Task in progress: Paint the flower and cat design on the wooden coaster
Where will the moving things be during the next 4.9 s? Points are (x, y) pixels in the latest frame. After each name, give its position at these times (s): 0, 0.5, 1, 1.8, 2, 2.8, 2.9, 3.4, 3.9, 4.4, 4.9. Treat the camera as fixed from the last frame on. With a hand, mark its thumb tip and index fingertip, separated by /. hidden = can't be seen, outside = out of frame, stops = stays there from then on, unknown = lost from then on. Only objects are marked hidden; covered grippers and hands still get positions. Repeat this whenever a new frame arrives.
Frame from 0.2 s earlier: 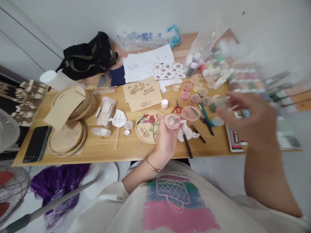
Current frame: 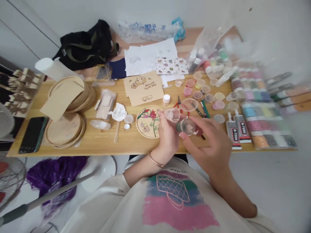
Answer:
clear mixing cup with hinged lid: (172, 116) (169, 120) (176, 123) (195, 131) (196, 132) (172, 119) (173, 119) (177, 122) (179, 123) (176, 119) (157, 122)
clear lidded cup with green pigment: (185, 127) (175, 136) (185, 132) hidden hidden (184, 135) (183, 135) (184, 133) (189, 132) (241, 80) (228, 88)
left hand: (156, 110)/(178, 112) (151, 114)/(172, 118) (167, 119)/(176, 116) (196, 135)/(200, 120) (198, 137)/(200, 122) (163, 112)/(176, 115) (166, 114)/(179, 118) (166, 116)/(187, 117) (171, 118)/(191, 116) (166, 114)/(180, 115) (153, 117)/(156, 120)
right hand: (183, 132)/(186, 117) (196, 130)/(185, 129) (206, 126)/(194, 126) (206, 129)/(195, 133) (204, 129)/(194, 132) (213, 131)/(199, 134) (210, 131)/(196, 136) (181, 138)/(182, 124) (184, 138)/(185, 124) (232, 85)/(237, 80) (224, 86)/(228, 87)

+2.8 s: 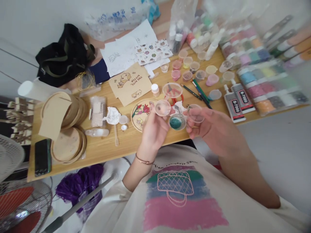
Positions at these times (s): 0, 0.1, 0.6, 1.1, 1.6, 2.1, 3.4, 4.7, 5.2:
clear mixing cup with hinged lid: (163, 108) (165, 108) (168, 110) (172, 110) (168, 107) (149, 115) (148, 118) stops
clear lidded cup with pale contents: (226, 66) (226, 66) (226, 66) (226, 66) hidden hidden hidden (231, 59) (229, 65)
clear lidded cup with green pigment: (177, 122) (176, 122) (179, 119) (184, 117) (231, 44) (219, 58) hidden (219, 59) (219, 59)
left hand: (153, 104)/(165, 103) (156, 105)/(170, 106) (157, 107)/(177, 102) (163, 107)/(182, 100) (157, 104)/(170, 102) (144, 112)/(147, 114) (143, 117)/(146, 115) stops
right hand: (200, 109)/(191, 117) (197, 110)/(189, 120) (175, 125)/(174, 111) (180, 125)/(178, 110) (223, 53)/(228, 45) (215, 57)/(220, 58) unknown

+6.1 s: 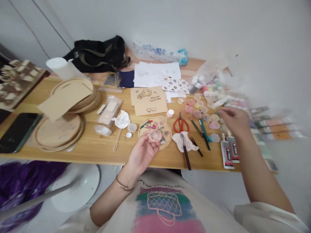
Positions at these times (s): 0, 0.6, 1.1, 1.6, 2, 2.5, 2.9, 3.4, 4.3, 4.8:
clear mixing cup with hinged lid: (155, 136) (139, 127) (148, 122) (149, 123) (161, 126) (180, 141) (160, 127) (155, 126) (162, 135) (161, 134)
small jar of peach sand: (170, 114) (169, 115) (154, 142) (157, 145) (159, 154) (168, 165) (166, 146) (169, 139) (172, 132) (170, 132)
white jar cap: (171, 112) (172, 112) (159, 141) (162, 145) (163, 155) (175, 174) (187, 146) (179, 144) hidden hidden
left hand: (151, 134)/(152, 132) (144, 131)/(145, 126) (149, 125)/(154, 123) (150, 126)/(155, 126) (163, 129)/(169, 131) (180, 138)/(181, 152) (161, 127)/(165, 131) (156, 133)/(158, 125) (166, 143)/(157, 128) (165, 143)/(158, 128)
right hand: (215, 111)/(213, 111) (172, 114)/(172, 112) (163, 141)/(159, 135) (165, 145)/(162, 142) (180, 150)/(166, 158) (204, 199)/(192, 202) (187, 145)/(192, 140) (166, 143)/(171, 132) (181, 136)/(180, 130) (182, 135)/(178, 130)

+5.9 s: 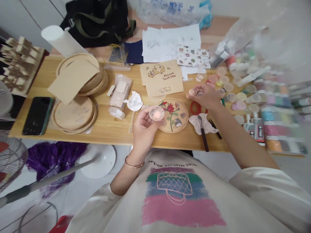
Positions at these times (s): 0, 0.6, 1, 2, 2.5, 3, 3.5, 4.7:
clear mixing cup with hinged lid: (156, 115) (164, 113) (161, 114) (195, 115) (196, 116) (196, 116) (195, 115) (182, 120)
small jar of peach sand: (191, 94) (192, 93) (192, 92) (208, 105) (210, 110) (209, 111) (208, 111) (250, 83)
white jar cap: (216, 94) (210, 88) (196, 89) (216, 102) (218, 106) (218, 107) (215, 107) (258, 79)
left hand: (166, 117)/(158, 108) (171, 119)/(166, 108) (169, 119)/(162, 108) (205, 128)/(200, 112) (209, 131)/(203, 113) (208, 132)/(202, 114) (208, 130)/(200, 114) (196, 127)/(185, 116)
right hand: (187, 96)/(192, 90) (204, 92)/(200, 85) (195, 93)/(192, 89) (207, 111)/(200, 100) (213, 116)/(210, 112) (223, 109)/(219, 111) (216, 106)/(219, 110) (253, 83)/(252, 85)

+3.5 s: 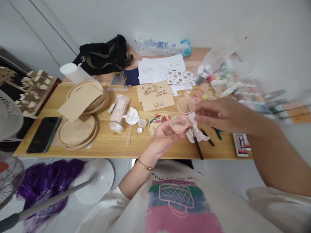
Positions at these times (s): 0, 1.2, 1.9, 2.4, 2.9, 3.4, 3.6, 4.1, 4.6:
clear mixing cup with hinged lid: (179, 124) (172, 130) (169, 129) (169, 129) (172, 129) (165, 137) (158, 140) (109, 161) (109, 155)
small jar of peach sand: (190, 120) (228, 95) (224, 98) stops
white jar cap: (193, 117) (233, 92) (228, 96) stops
clear plastic pipette: (129, 137) (129, 137) (129, 137) (129, 137) (129, 137) (129, 137) (129, 137) (130, 133) (131, 129)
left hand: (188, 135)/(183, 123) (183, 135)/(175, 126) (179, 132)/(173, 127) (177, 133)/(171, 127) (181, 134)/(175, 126) (171, 145)/(170, 133) (161, 148)/(162, 134) (107, 170)/(115, 154) (105, 162)/(113, 146)
right hand: (194, 116)/(200, 119) (230, 96)/(231, 97) (223, 99)/(229, 100) (225, 105)/(230, 105) (226, 108)/(227, 109) (206, 104)/(205, 106) (175, 101)/(173, 103) unknown

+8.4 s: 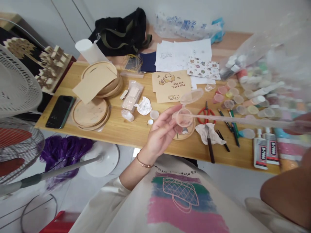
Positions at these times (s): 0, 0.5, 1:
clear mixing cup with hinged lid: (184, 118) (183, 117) (176, 112)

